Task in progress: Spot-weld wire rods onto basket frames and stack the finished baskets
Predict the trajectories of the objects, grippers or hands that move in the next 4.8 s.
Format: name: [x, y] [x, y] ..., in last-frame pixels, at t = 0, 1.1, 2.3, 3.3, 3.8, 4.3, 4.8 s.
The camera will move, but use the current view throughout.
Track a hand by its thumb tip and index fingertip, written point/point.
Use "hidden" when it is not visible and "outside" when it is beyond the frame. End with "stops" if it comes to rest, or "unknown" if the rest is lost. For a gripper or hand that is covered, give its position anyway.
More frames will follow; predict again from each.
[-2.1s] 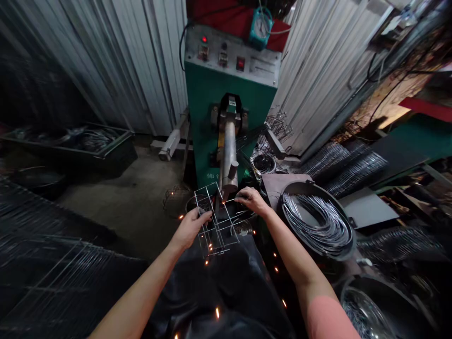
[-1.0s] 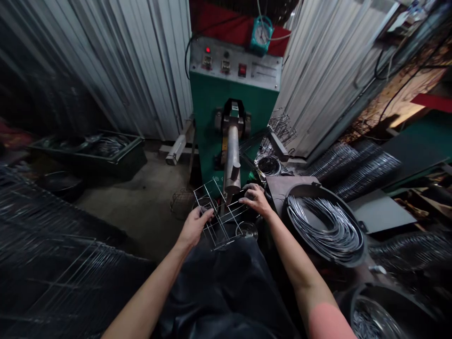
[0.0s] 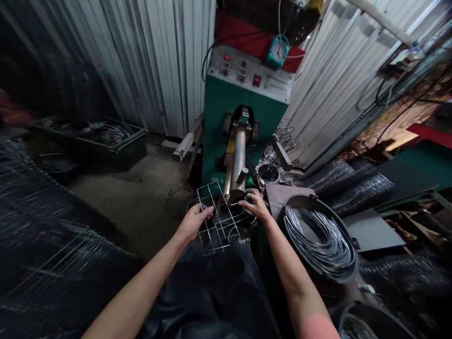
wire basket frame with arched handle: [215, 218] [196, 306] [205, 333] [211, 315] [210, 312] stops
left hand: [215, 207]/[211, 212] [152, 275]/[162, 265] [209, 222]/[213, 218] [212, 209]/[218, 204] stops
right hand: [238, 201]/[244, 203] [299, 279]/[287, 251] [241, 224]/[239, 222] [237, 212]/[232, 206] [237, 211]/[232, 207] [235, 210]/[231, 207] [236, 209]/[234, 210]

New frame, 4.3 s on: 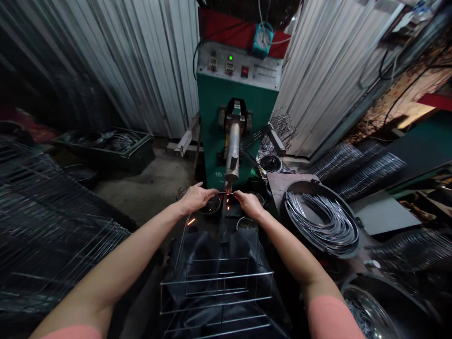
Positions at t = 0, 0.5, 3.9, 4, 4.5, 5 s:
wire basket frame with arched handle: [217, 282] [216, 282] [208, 279] [209, 272] [209, 241] [208, 232]
left hand: [214, 196]/[218, 193] [213, 195]/[218, 192] [204, 295]/[204, 279] [205, 286]/[205, 272] [205, 248]/[205, 242] [204, 235]/[204, 233]
right hand: [235, 197]/[232, 195] [236, 196]/[235, 198] [258, 245]/[258, 251] [249, 233]/[249, 240] [240, 206]/[239, 214] [234, 199]/[235, 206]

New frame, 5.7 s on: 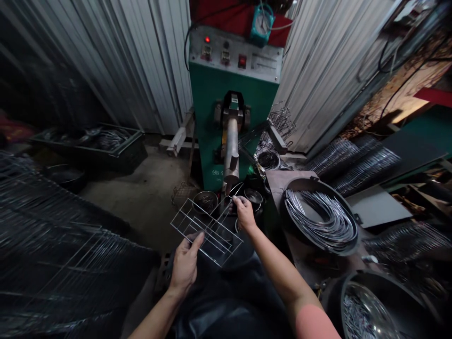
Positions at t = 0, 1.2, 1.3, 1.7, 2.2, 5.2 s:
wire basket frame with arched handle: [208, 232] [205, 229] [205, 229] [204, 227] [199, 225] hidden
left hand: [205, 234]/[203, 233] [202, 229]/[201, 231] [202, 229]/[201, 231] [201, 228]/[199, 230] [195, 225]/[194, 227] unknown
right hand: [233, 196]/[233, 203] [236, 196]/[235, 195] [235, 196]/[235, 194] [234, 195]/[234, 193] [230, 192]/[231, 190] [335, 282]/[334, 276]

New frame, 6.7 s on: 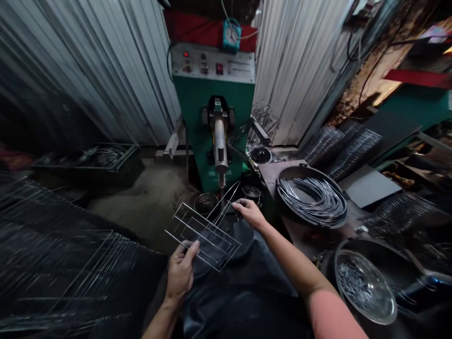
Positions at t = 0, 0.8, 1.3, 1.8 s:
wire basket frame with arched handle: [203, 235] [203, 223] [203, 217] [203, 216]
small wire piece: [232, 204] [227, 193] [225, 188] hidden
left hand: [198, 242]/[195, 249] [198, 228]/[196, 236] [198, 220]/[195, 227] [200, 220]/[198, 226]
right hand: [231, 203]/[233, 209] [226, 191]/[227, 198] [224, 187]/[225, 192] [229, 216]/[228, 225]

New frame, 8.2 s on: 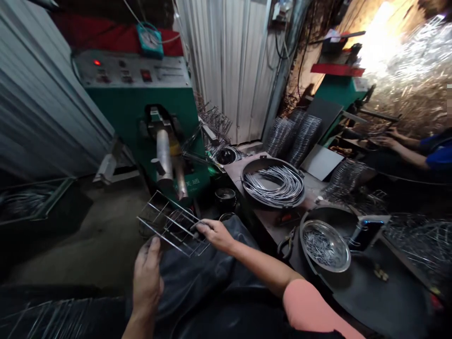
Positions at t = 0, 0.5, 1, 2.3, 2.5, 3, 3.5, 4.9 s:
rectangular wire basket frame: [174, 224] [184, 237] [185, 237] [180, 237] [174, 231] [162, 219] [168, 219] [171, 217]
curved wire rods: hidden hidden [272, 190] [286, 152] [289, 143] [216, 187] [201, 195] [198, 191]
left hand: [158, 237]/[164, 235] [184, 235]/[184, 239] [189, 233]/[186, 236] [176, 234]/[177, 237] [168, 229]/[170, 230] [154, 218]/[156, 222] [158, 215]/[160, 220] [162, 208]/[163, 214]
right hand: [195, 228]/[193, 235] [246, 194]/[248, 187] [271, 195]/[269, 195] [299, 153]/[297, 152] [304, 147]/[301, 147] [228, 184]/[232, 185] [210, 193]/[211, 195] [209, 187]/[210, 190]

